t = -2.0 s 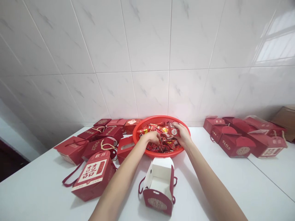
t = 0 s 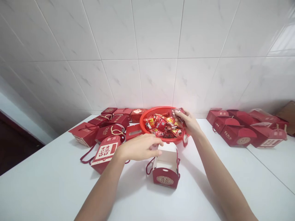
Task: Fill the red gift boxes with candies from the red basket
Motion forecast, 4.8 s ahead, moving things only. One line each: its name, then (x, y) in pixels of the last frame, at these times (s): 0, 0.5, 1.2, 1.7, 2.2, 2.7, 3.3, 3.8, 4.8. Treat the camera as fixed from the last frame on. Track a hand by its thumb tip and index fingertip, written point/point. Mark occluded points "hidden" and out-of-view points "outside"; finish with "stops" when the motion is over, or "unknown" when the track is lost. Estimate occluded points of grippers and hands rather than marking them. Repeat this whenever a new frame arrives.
small red gift box with round emblem: (166, 167) (166, 166) (166, 173) (164, 172) (163, 177) (166, 174) (165, 161) (162, 161) (169, 168)
handful of red wrapped candies: (180, 117) (180, 126) (159, 172) (159, 172) (159, 172) (159, 172) (159, 172) hidden hidden
red candy packet with round logo: (185, 138) (185, 209) (185, 209) (185, 209) (185, 205) (164, 169) hidden hidden hidden
left hand: (161, 152)/(162, 149) (157, 156)/(161, 160) (155, 157)/(163, 157) (153, 154)/(162, 155) (154, 151)/(164, 155) (159, 149)/(164, 153) (161, 146)/(166, 146) unknown
right hand: (174, 111)/(175, 114) (175, 130)/(174, 125) (171, 141)/(164, 136) (188, 164)/(184, 164) (194, 204)/(186, 201) (177, 165)/(167, 144) (172, 166)/(170, 151) (168, 154)/(166, 143) (171, 175)/(170, 154)

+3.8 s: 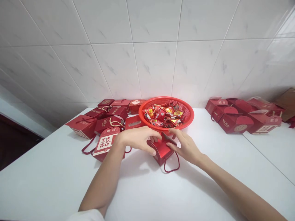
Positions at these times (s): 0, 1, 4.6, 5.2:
small red gift box with round emblem: (163, 149) (169, 156) (267, 139) (267, 139)
red gift box with square cream label: (107, 144) (107, 144) (109, 147) (145, 172)
right hand: (168, 143)/(166, 133) (172, 161)/(170, 143) (180, 166)/(175, 153) (165, 176)/(159, 159)

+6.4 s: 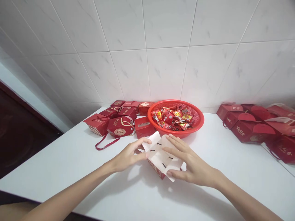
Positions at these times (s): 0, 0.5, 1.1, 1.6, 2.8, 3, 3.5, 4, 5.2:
red gift box with square cream label: (163, 157) (164, 158) (176, 155) (175, 150) stops
left hand: (151, 154)/(152, 146) (151, 166)/(154, 139) (161, 147)/(165, 130) (166, 121)/(167, 121) (177, 114)/(177, 116) (178, 109)/(178, 112) (180, 111)/(178, 111) (174, 104)/(172, 104) (176, 107)/(176, 110)
right hand: (167, 174)/(160, 149) (170, 180)/(167, 146) (206, 123)/(200, 121) (202, 117)/(201, 118) (195, 119)/(193, 120) stops

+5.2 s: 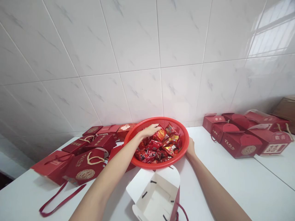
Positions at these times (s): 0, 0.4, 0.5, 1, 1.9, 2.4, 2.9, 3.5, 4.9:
left hand: (160, 128)/(160, 130) (158, 125)/(158, 125) (160, 128)/(160, 124) (173, 149)/(171, 141) (152, 128)/(155, 127) (153, 123)/(156, 122) (165, 133)/(168, 134) (168, 155)/(168, 144) (167, 129)/(166, 131)
right hand: (181, 139)/(180, 140) (184, 135)/(183, 137) (189, 130)/(189, 132) (168, 130)/(169, 128) (168, 147)/(169, 142) (162, 149)/(165, 143) (168, 130)/(167, 127) (168, 131)/(168, 130) (167, 125)/(170, 127)

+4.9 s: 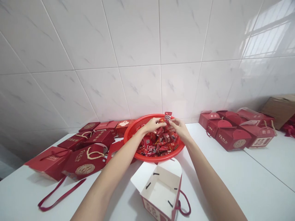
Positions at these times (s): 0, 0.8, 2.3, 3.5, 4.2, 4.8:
bunch of red and white wrapped candies: (168, 118) (165, 127) (161, 123) (168, 125) (169, 121) (167, 125)
left hand: (166, 124)/(165, 126) (163, 114)/(156, 122) (157, 113)/(159, 117) (164, 129)/(157, 131) (167, 122)/(162, 127) (162, 116)/(162, 120)

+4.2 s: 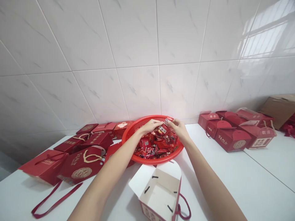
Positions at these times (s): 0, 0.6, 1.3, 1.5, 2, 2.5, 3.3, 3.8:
left hand: (166, 124)/(161, 129) (161, 117)/(161, 121) (156, 124)/(160, 122) (164, 134)/(166, 135) (167, 154)/(173, 144) (169, 152)/(173, 149) (161, 128)/(162, 125) (156, 133)/(160, 131)
right hand: (166, 120)/(168, 123) (167, 124)/(171, 125) (169, 122)/(169, 119) (170, 121)/(170, 118) stops

